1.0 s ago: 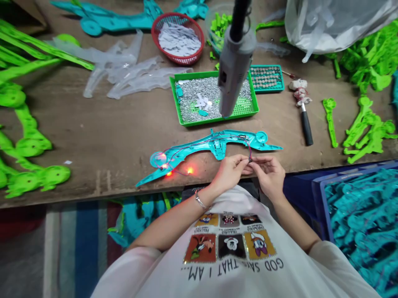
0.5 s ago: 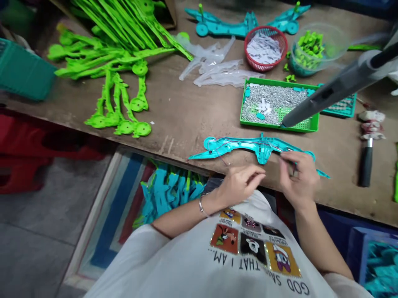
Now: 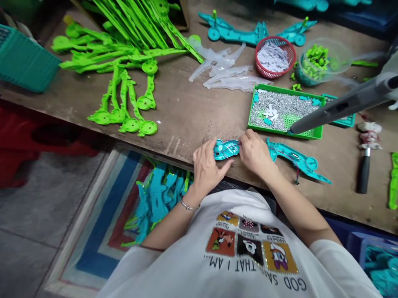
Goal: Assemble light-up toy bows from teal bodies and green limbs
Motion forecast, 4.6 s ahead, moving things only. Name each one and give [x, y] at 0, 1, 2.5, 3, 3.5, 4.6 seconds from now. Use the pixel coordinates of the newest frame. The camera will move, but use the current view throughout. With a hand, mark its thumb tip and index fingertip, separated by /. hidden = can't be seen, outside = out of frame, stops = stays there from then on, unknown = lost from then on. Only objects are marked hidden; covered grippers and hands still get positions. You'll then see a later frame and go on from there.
thin red LED wire harness: [239, 147] [267, 151] [291, 170] [274, 180] [277, 172] [275, 161]
left hand: [233, 160]/[218, 139] [279, 149]/[281, 133] [282, 178]/[276, 182] [282, 183]/[277, 188] [278, 174]/[279, 173] [267, 159]/[266, 160]
right hand: [243, 144]/[240, 145] [285, 149]/[281, 148] unknown

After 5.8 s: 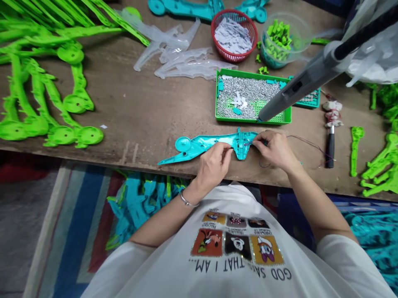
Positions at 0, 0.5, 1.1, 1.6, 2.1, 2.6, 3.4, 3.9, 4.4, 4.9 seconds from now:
teal bow body: [241, 142] [241, 143] [240, 144] [241, 143] [241, 144] [241, 144] [241, 145] [256, 155] stops
thin red LED wire harness: [244, 145] [242, 144] [241, 143] [234, 140] [236, 139] [237, 143] [231, 143] [245, 148] [230, 146] [249, 146]
green bow limb with round end: [75, 125] [75, 125] [75, 125] [75, 125] [75, 125] [75, 125] [75, 125] [75, 125] [75, 125] [70, 118]
left hand: [232, 151]/[231, 150] [236, 150]/[233, 144] [228, 142]/[228, 144] [205, 127]/[209, 129] [173, 128]/[177, 130] [172, 130]/[173, 134] [126, 130]/[131, 135] [180, 139]/[185, 140] [189, 151]/[186, 136] [93, 121]/[68, 121]
right hand: [256, 141]/[253, 144] [248, 144]/[245, 146] [251, 143]/[246, 144] [254, 146]/[248, 143] [274, 137]/[267, 135] [279, 160]/[278, 155] [260, 150]/[260, 147] [271, 153]/[272, 149] [199, 144]/[204, 148] [234, 142]/[237, 141]

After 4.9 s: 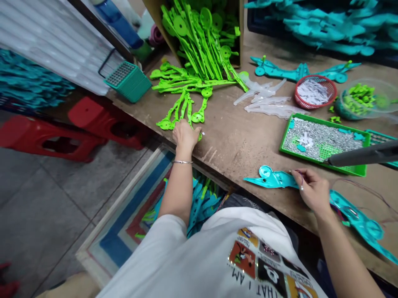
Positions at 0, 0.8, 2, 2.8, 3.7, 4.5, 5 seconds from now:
thin red LED wire harness: [308, 182] [311, 186] [312, 191] [313, 196] [294, 184] [297, 188] [298, 190]
green bow limb with round end: [192, 124] [263, 153] [262, 153] [259, 164] [255, 163] stops
left hand: [200, 128]/[189, 125] [271, 151]/[263, 149] [268, 151]/[261, 138] [269, 196]/[269, 169] [256, 165]/[254, 166] [253, 171]/[251, 166] [254, 167]/[250, 156]
right hand: [293, 173]/[293, 173] [292, 173]/[291, 173] [296, 180]/[295, 182] [298, 178]/[296, 180] [260, 165]/[257, 167] [260, 167]/[260, 170] [260, 168]/[259, 170]

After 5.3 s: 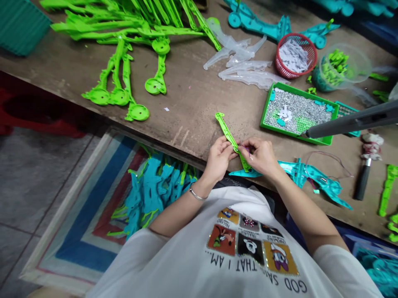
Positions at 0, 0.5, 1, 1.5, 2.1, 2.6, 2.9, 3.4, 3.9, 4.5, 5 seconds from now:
thin red LED wire harness: [280, 166] [280, 166] [282, 167] [281, 166] [282, 167] [291, 166] [293, 166] [292, 166] stops
left hand: [237, 145]/[233, 139] [242, 150]/[232, 140] [242, 150]/[233, 141] [242, 151]/[234, 142] [240, 152]/[232, 140] [237, 142]/[229, 133] [238, 140]/[229, 133] [236, 141]/[228, 132] [236, 143]/[229, 134] stops
right hand: [241, 148]/[240, 150] [242, 148]/[239, 150] [244, 151]/[239, 149] [238, 162]/[235, 152] [238, 150]/[230, 151] [232, 137]/[228, 139] [231, 133]/[225, 128] [228, 132]/[221, 136] [226, 131]/[219, 132] [229, 130]/[222, 128] [231, 132]/[219, 127]

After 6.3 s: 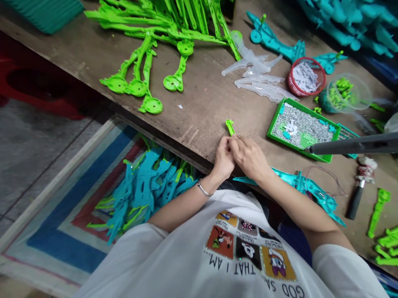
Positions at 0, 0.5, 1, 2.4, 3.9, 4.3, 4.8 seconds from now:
thin red LED wire harness: [286, 176] [288, 175] [290, 177] [294, 179] [297, 178] stops
green bow limb with round end: [239, 149] [244, 150] [246, 150] [247, 149] [251, 149] stops
left hand: [240, 145]/[235, 143] [243, 144]/[236, 140] [250, 156]/[237, 142] [248, 157]/[234, 134] [258, 183]/[270, 169] stops
right hand: [233, 149]/[229, 147] [259, 151]/[254, 147] [251, 168]/[245, 162] [263, 169]/[259, 170] [275, 172]/[265, 170] [276, 170]/[270, 170] [276, 170]/[269, 170]

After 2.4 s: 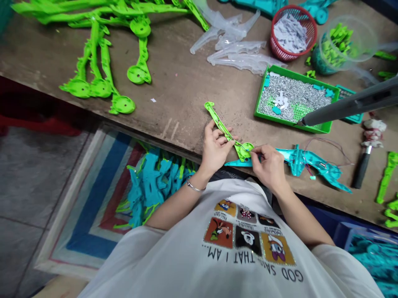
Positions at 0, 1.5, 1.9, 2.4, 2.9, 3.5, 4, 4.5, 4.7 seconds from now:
green bow limb with round end: [226, 133] [232, 133] [233, 132] [234, 133] [235, 133] [236, 133] [235, 132] [233, 126] [238, 132]
left hand: [236, 141]/[218, 119] [251, 167]/[262, 150] [252, 165]/[258, 150] [251, 165]/[260, 150] [252, 166]/[262, 150] [254, 163]/[263, 151] [254, 163]/[262, 152] [251, 152]/[260, 137] [246, 105]/[246, 103]
right hand: [254, 152]/[251, 154] [268, 153]/[258, 153] [269, 150]/[263, 151] [269, 151]/[262, 152] [268, 150]/[265, 151] [283, 149]/[281, 151] [282, 151]/[279, 153] [284, 155]/[274, 154] [283, 156]/[274, 153]

